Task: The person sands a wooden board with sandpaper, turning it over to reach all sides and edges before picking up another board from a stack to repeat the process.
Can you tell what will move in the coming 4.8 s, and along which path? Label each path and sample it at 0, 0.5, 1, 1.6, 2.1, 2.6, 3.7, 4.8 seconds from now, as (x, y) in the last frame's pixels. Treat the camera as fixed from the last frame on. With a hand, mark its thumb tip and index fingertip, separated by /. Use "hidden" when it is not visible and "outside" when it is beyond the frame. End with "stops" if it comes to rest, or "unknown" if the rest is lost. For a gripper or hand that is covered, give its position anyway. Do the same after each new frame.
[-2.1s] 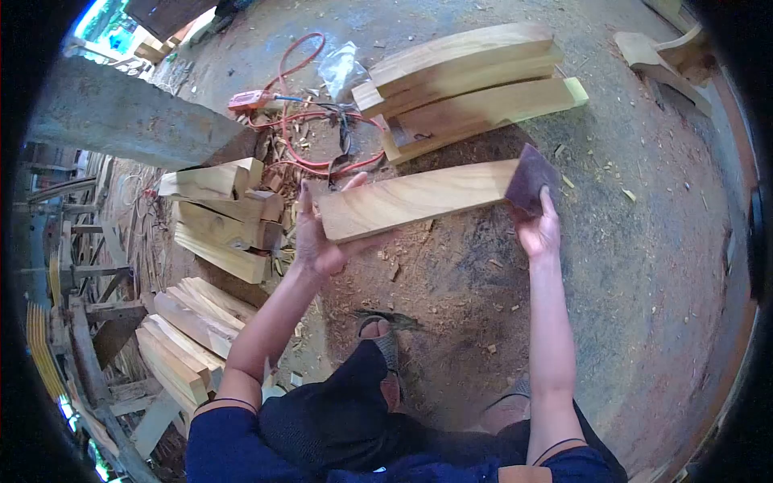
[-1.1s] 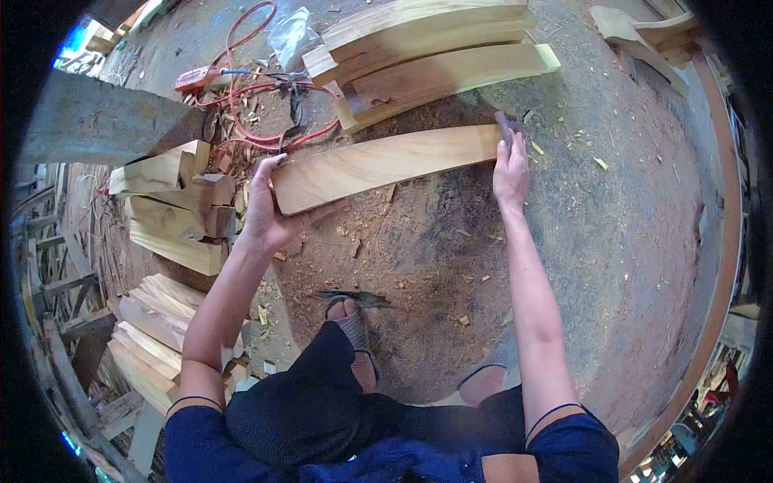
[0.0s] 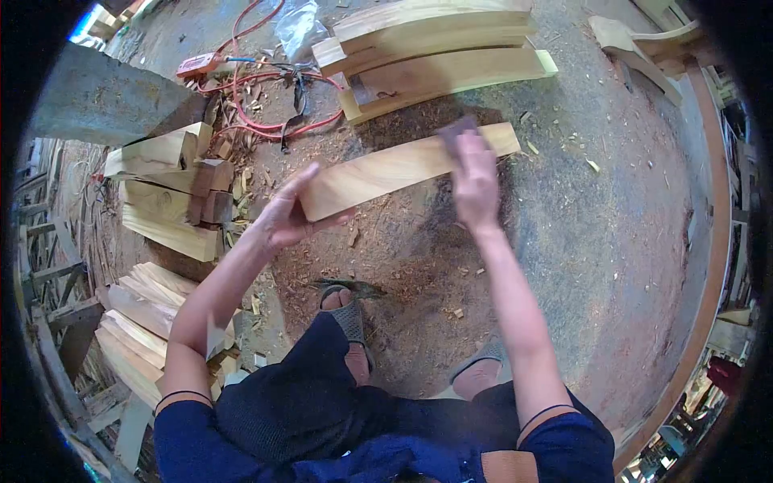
dark purple sandpaper pad: (460, 139) (514, 122) (425, 143) (543, 130) (375, 192) (345, 214) (513, 126) (494, 147)
curved wooden board with grey edge: (408, 165) (408, 154) (421, 165) (421, 166) (420, 168) (421, 171) (401, 155) (439, 55)
left hand: (309, 161)/(339, 173) (336, 189)/(348, 140) (336, 184)/(361, 190) (354, 181)/(354, 152) (312, 150)/(342, 165) (325, 170)/(340, 175) (337, 208)/(334, 163) (348, 68)/(344, 69)
right hand: (461, 164)/(463, 135) (509, 137)/(517, 118) (436, 175)/(434, 144) (543, 144)/(548, 133) (398, 213)/(388, 178) (370, 234)/(357, 203) (515, 149)/(511, 125) (497, 170)/(499, 153)

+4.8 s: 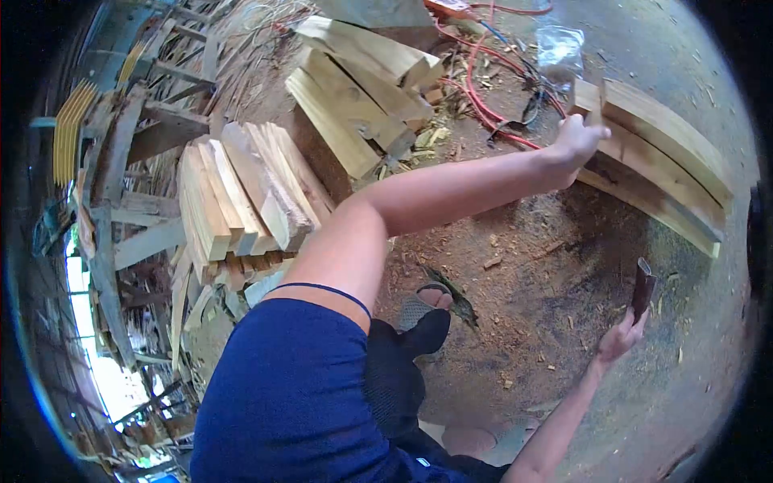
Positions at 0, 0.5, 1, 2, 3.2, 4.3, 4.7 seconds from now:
dark purple sandpaper pad: (644, 287) (588, 241) (544, 243) (635, 275) (566, 231) (662, 254) (524, 239)
pale curved board with dark knot: (331, 123) (331, 122) (347, 145) (524, 236) (582, 239) (587, 211) (587, 237)
left hand: (602, 133)/(594, 127) (335, 129)/(330, 135) (363, 164)/(360, 167) (408, 168)/(450, 184) (508, 160)/(529, 193) (529, 167)/(541, 160) (508, 198)/(519, 209)
right hand: (633, 308)/(642, 295) (587, 265)/(594, 247) (550, 261)/(546, 243) (634, 291)/(636, 279) (560, 257)/(571, 227) (655, 259)/(669, 245) (532, 262)/(546, 223)

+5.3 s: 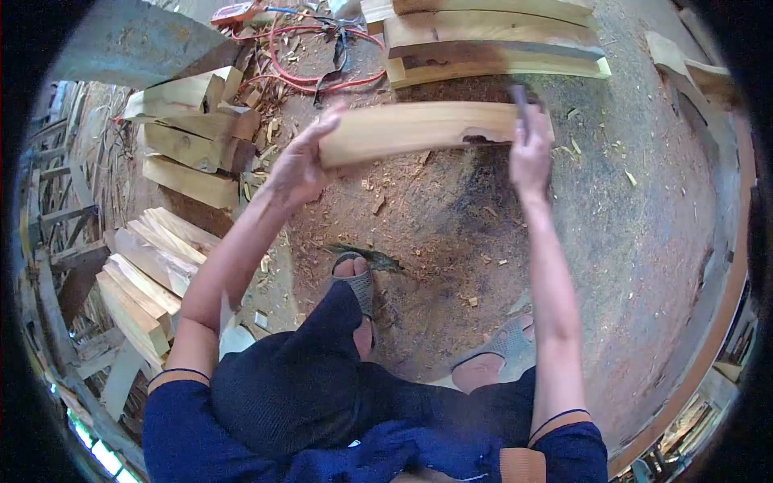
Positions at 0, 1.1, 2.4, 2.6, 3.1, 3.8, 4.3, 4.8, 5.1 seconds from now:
dark purple sandpaper pad: (522, 111) (576, 117) (555, 148) (533, 135) (479, 127) (441, 130) (525, 130) (508, 135) (556, 125)
pale curved board with dark knot: (432, 128) (448, 146) (483, 16) stops
reddish curved wooden board: (190, 182) (190, 182) (190, 182) (190, 182) (189, 177) (152, 184) (428, 154) (408, 141) (411, 137)
left hand: (337, 119)/(353, 104) (372, 177)/(379, 131) (390, 28)/(389, 22) (339, 42)/(344, 30) (203, 170)/(201, 185) (176, 206)/(170, 205) (359, 215)/(363, 144) (310, 142)/(331, 142) (308, 128)/(334, 129)
right hand: (513, 121)/(520, 100) (559, 125)/(563, 103) (557, 153)/(559, 155) (538, 137)/(542, 142) (485, 129)/(489, 133) (463, 127)/(456, 118) (553, 135)/(531, 115) (524, 136)/(512, 132) (537, 138)/(548, 127)

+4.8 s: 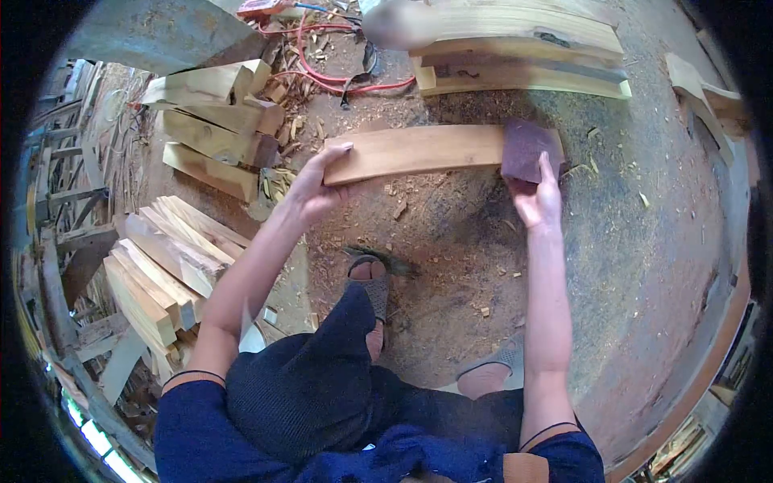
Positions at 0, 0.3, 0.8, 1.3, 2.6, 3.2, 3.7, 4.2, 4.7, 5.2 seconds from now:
dark purple sandpaper pad: (531, 151) (578, 145) (484, 136) (486, 143) (554, 140) (549, 156) (456, 145) (432, 169) (542, 128) (556, 138)
left hand: (341, 143)/(359, 145) (340, 129)/(364, 132) (313, 108)/(365, 124) (355, 143)/(366, 144) (329, 122)/(350, 132) (340, 126)/(349, 117) (319, 116)/(362, 138) (344, 132)/(367, 140) (371, 166)/(375, 118) (367, 164)/(366, 145)
right hand: (548, 153)/(536, 148) (560, 156)/(570, 145) (477, 156)/(473, 125) (484, 162)/(484, 128) (549, 151)/(562, 132) (543, 165)/(558, 150) (456, 166)/(455, 131) (454, 186)/(450, 145) (533, 142)/(542, 122) (555, 152)/(559, 122)

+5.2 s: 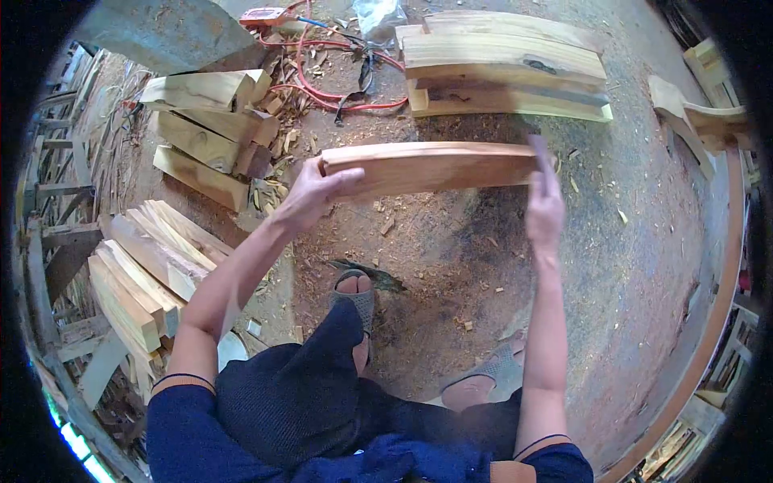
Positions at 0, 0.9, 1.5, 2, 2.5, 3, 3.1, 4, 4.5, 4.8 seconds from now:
dark purple sandpaper pad: (540, 159) (559, 179) (513, 163) (510, 164) (540, 154) (589, 168) (564, 164) (613, 201) (547, 190) (484, 176)
reddish curved wooden board: (431, 168) (492, 125) (495, 138) stops
curved board with dark bark side: (201, 178) (201, 178) (194, 172) (151, 197) (240, 137) (432, 228) (438, 212) (453, 162) (437, 175) (446, 177)
left hand: (363, 179)/(362, 161) (400, 108)/(402, 105) (222, 171)/(202, 197) (137, 199)/(150, 187) (226, 226)/(236, 157) (389, 220)/(414, 229) (388, 175)/(424, 198) (380, 175)/(402, 147) (347, 197)/(364, 121) (330, 134)/(352, 143)
right hand: (539, 173)/(543, 144) (567, 181)/(565, 182) (521, 163)/(521, 168) (524, 165)/(522, 162) (553, 165)/(545, 150) (586, 177)/(595, 163) (569, 178)/(580, 159) (603, 200)/(609, 184) (542, 202)/(551, 182) (474, 192)/(490, 166)

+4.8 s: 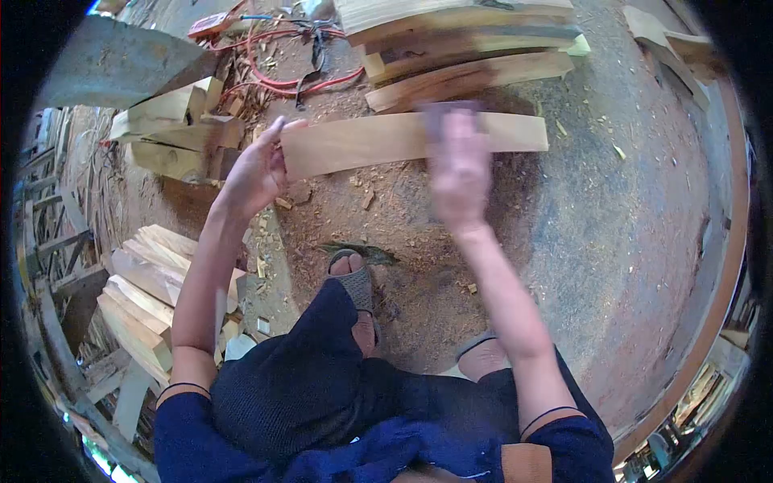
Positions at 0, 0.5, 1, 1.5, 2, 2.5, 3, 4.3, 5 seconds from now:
dark purple sandpaper pad: (452, 128) (562, 123) (351, 160) (580, 157) (551, 141) (490, 125) (497, 126) (546, 126) (355, 189)
curved board with dark bark side: (413, 138) (415, 140) (407, 139) (441, 157) (457, 69) stops
tan curved wooden board: (169, 162) (169, 162) (169, 162) (169, 162) (169, 162) (169, 162) (172, 159) (435, 178) (439, 158)
left hand: (279, 121)/(307, 125) (311, 149)/(316, 141) (309, 158)/(309, 116) (339, 147)/(352, 139) (360, 88)/(357, 86) (195, 167)/(180, 181) (170, 161)/(176, 166) (407, 167)/(411, 166) (321, 124)/(359, 139)
right hand: (443, 147)/(456, 117) (557, 128)/(558, 102) (375, 177)/(370, 129) (578, 162)/(582, 146) (566, 146)/(560, 138) (502, 125)/(497, 122) (508, 125)/(505, 122) (547, 143)/(555, 125) (374, 212)/(361, 172)

